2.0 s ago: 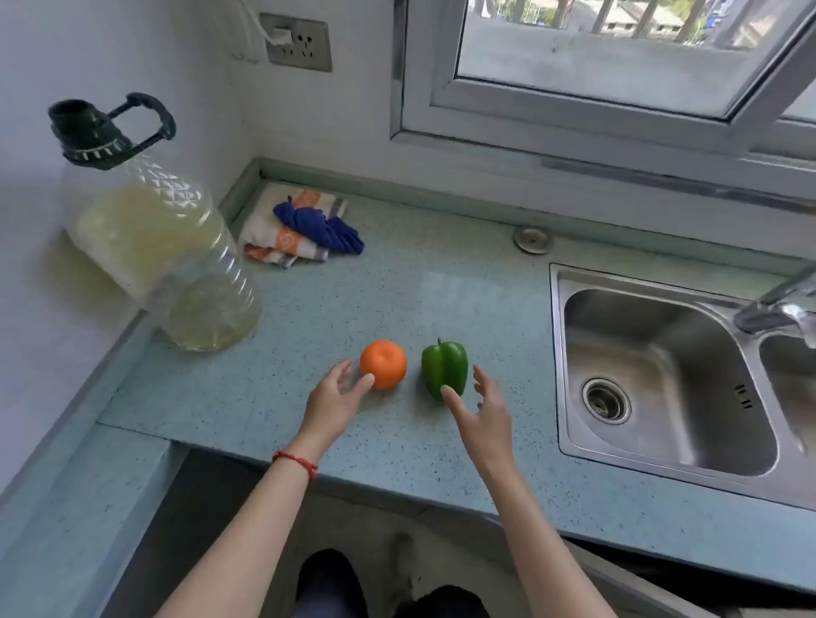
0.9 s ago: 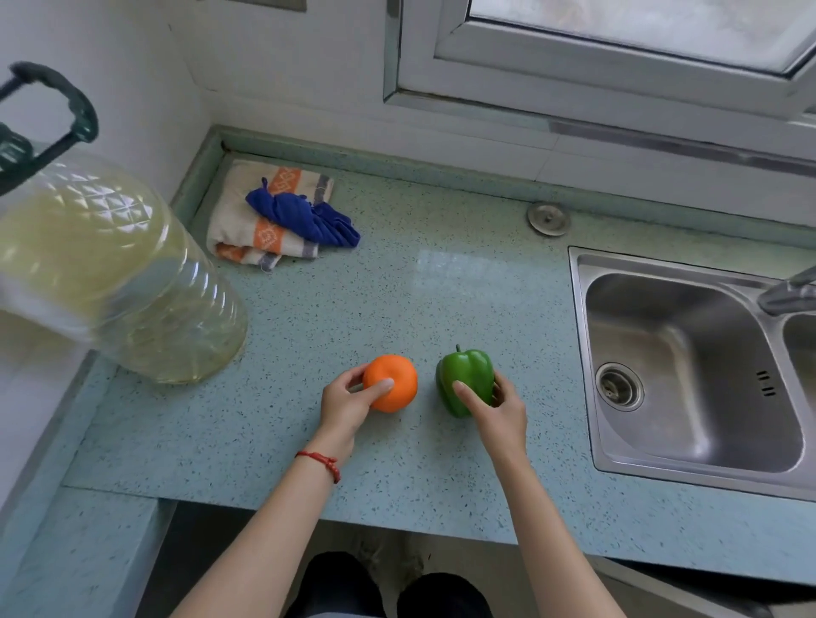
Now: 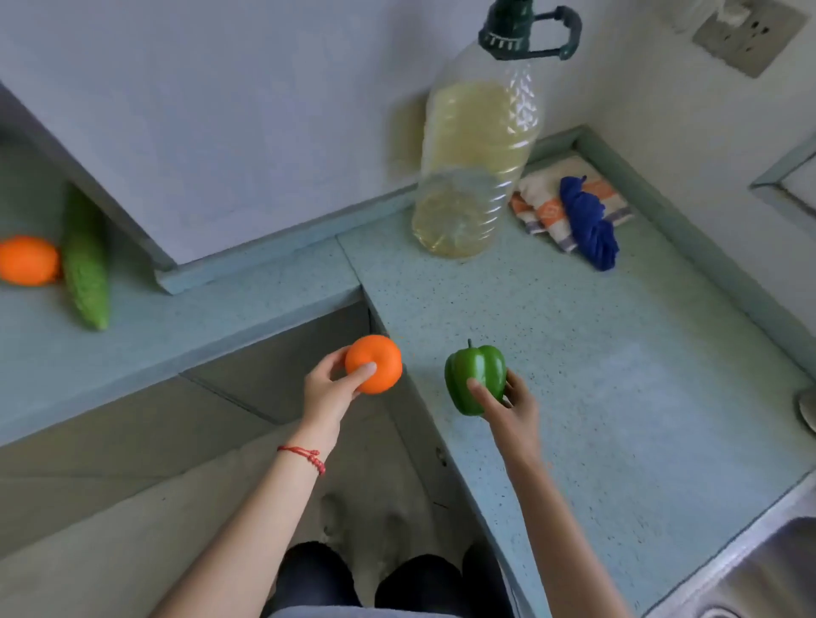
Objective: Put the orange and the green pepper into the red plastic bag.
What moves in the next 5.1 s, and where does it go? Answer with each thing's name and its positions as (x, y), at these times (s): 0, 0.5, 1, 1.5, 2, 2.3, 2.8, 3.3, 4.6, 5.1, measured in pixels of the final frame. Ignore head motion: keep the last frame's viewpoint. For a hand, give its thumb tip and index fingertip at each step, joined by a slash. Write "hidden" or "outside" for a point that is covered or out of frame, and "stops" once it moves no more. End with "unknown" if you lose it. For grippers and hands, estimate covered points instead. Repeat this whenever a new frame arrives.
small orange: (374, 364) (124, 503) outside outside outside outside outside hidden outside outside
green bell pepper: (476, 378) (251, 432) outside outside outside outside outside outside outside outside
left hand: (372, 365)/(359, 346) (119, 511)/(105, 496) outside outside outside outside unknown
right hand: (466, 381)/(487, 365) (234, 448)/(259, 411) outside outside outside outside outside outside outside outside

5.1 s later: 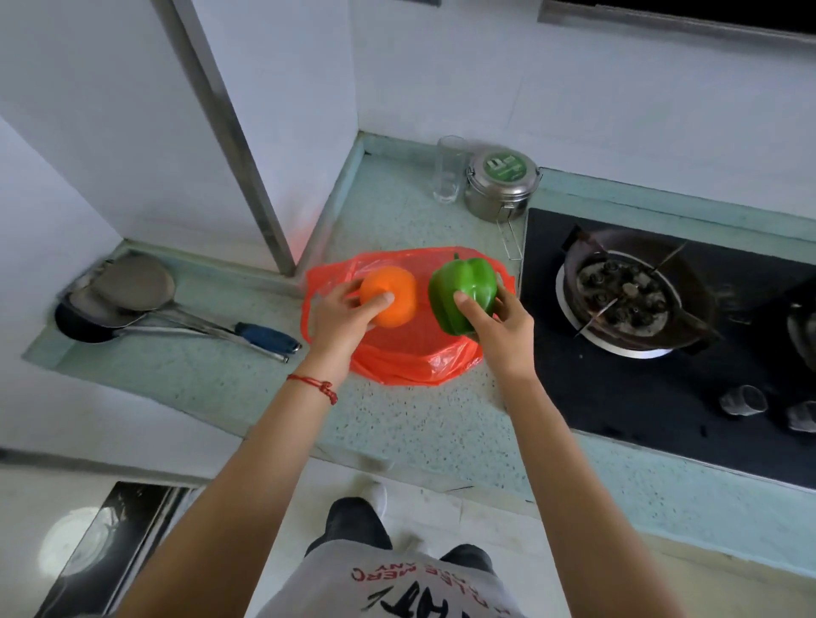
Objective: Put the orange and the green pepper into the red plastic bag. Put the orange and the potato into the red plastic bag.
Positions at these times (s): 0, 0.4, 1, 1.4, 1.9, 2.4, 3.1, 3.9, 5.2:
green bell pepper: (463, 296) (447, 301) (447, 313) (444, 320) (444, 320) (444, 320) hidden hidden hidden
left hand: (389, 293)/(370, 277) (391, 296)/(374, 287) (390, 302)/(373, 289) (384, 288)/(379, 279) (495, 360)/(493, 339) (682, 593)/(671, 538) outside outside unknown
right hand: (452, 293)/(471, 280) (435, 289)/(460, 298) (435, 303)/(461, 312) (450, 300)/(473, 297) (553, 408)/(576, 396) outside outside unknown

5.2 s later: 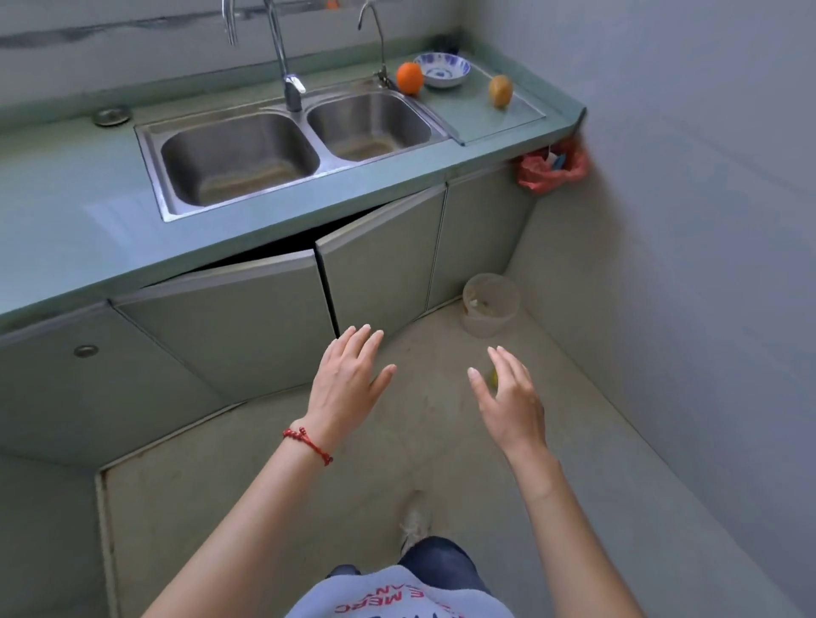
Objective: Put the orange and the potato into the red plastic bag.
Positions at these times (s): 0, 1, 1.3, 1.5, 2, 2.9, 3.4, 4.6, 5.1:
large orange: (409, 78) (409, 78) (409, 78) (409, 78) (409, 78) (410, 79) (405, 91) (223, 242) (308, 393)
potato: (500, 90) (500, 90) (500, 90) (500, 90) (500, 90) (496, 91) (461, 91) (237, 186) (236, 326)
left hand: (392, 364)/(374, 341) (416, 144)/(408, 131) (422, 127)/(414, 115) (429, 111)/(419, 101) (430, 76)/(416, 70) (421, 72)/(401, 68) (413, 82)/(394, 81) (224, 210)/(200, 251) (304, 374)/(304, 414)
right hand: (472, 369)/(490, 346) (467, 151)/(480, 144) (469, 128)/(482, 123) (474, 111)/(485, 106) (488, 80)/(496, 78) (488, 78)/(503, 77) (456, 77)/(466, 76) (231, 178)/(211, 169) (238, 317)/(199, 328)

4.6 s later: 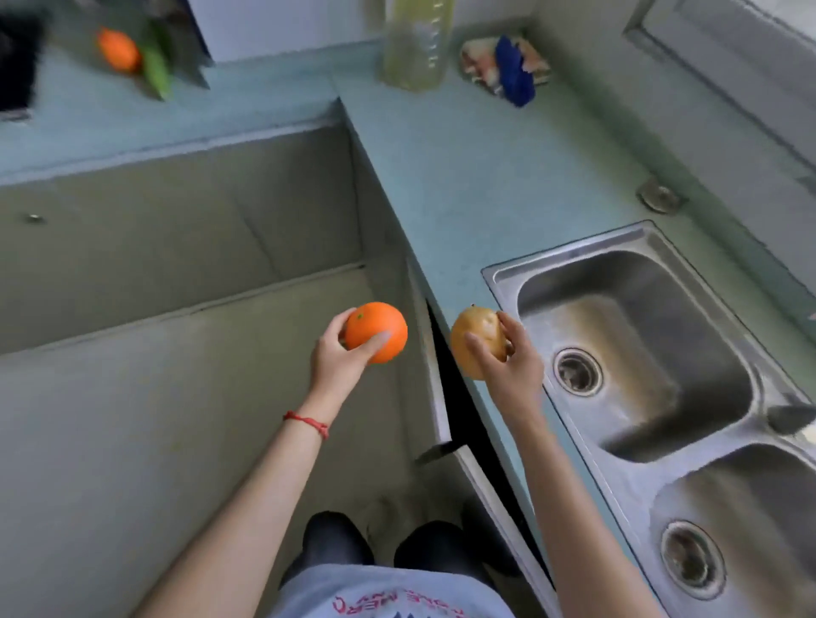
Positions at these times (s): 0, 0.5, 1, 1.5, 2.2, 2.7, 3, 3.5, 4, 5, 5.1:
large orange: (376, 333) (164, 432) outside outside outside outside outside outside outside outside outside
potato: (478, 342) (259, 353) outside outside outside outside outside outside outside outside outside
left hand: (394, 330)/(365, 310) (162, 430)/(128, 429) outside outside outside outside outside outside outside outside outside
right hand: (467, 334)/(494, 308) (230, 357)/(242, 320) outside outside outside outside outside outside outside outside outside

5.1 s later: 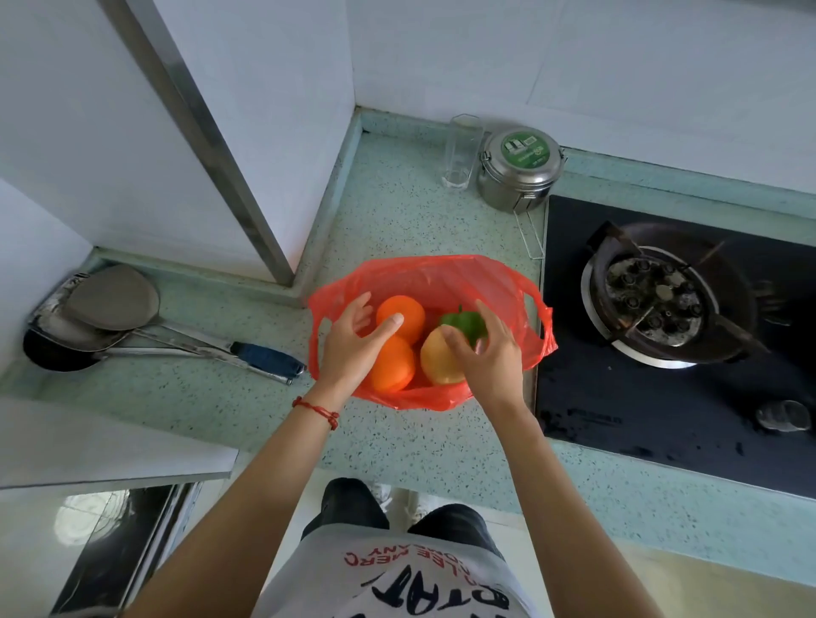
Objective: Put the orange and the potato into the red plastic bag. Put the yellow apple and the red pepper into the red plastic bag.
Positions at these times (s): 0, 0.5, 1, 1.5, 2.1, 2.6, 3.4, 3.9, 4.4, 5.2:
left hand: (401, 316)/(372, 294) (394, 326)/(382, 306) (424, 376)/(427, 340) (538, 556)/(544, 499) outside outside unknown
right hand: (442, 326)/(473, 298) (462, 342)/(486, 316) (466, 406)/(501, 385) outside outside outside unknown

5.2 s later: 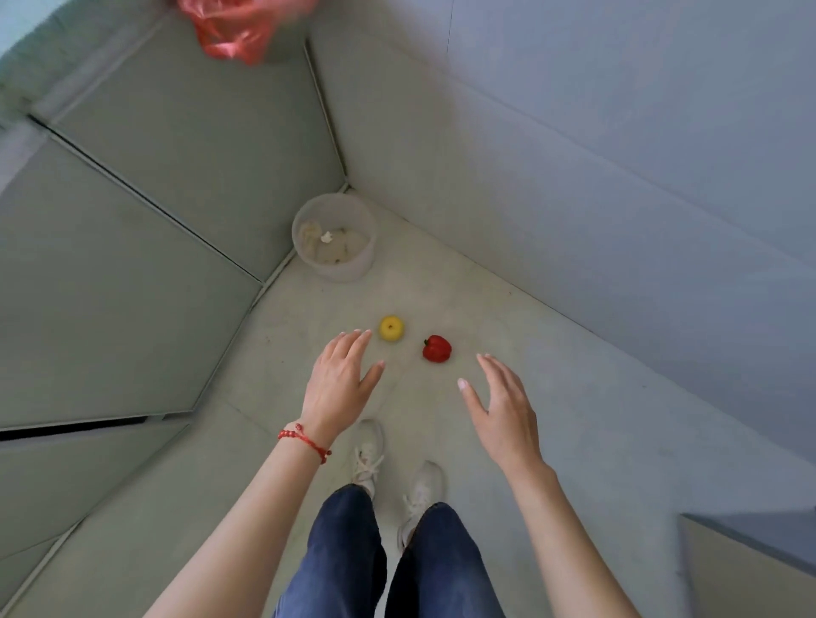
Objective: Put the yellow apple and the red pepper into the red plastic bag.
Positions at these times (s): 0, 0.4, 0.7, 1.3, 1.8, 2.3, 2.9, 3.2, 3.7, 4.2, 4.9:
yellow apple: (391, 329) (391, 329) (391, 329) (392, 327) (394, 332) (380, 337) (385, 365) (441, 356) (744, 317) outside hidden
red bell pepper: (436, 349) (436, 349) (436, 349) (433, 347) (433, 346) (441, 355) (499, 396) (597, 425) (810, 510) outside hidden
left hand: (383, 360)/(366, 329) (384, 336)/(374, 321) (387, 329)/(381, 315) (398, 336)/(385, 314) (401, 337)/(390, 322) (387, 342)/(372, 325) (405, 372)/(374, 344) (465, 374)/(427, 326) (785, 362)/(739, 268) outside unknown
right hand: (462, 378)/(478, 350) (442, 348)/(453, 331) (433, 343)/(441, 330) (422, 351)/(438, 332) (426, 345)/(443, 333) (434, 351)/(454, 338) (496, 388)/(524, 367) (604, 420)/(637, 393) outside outside unknown

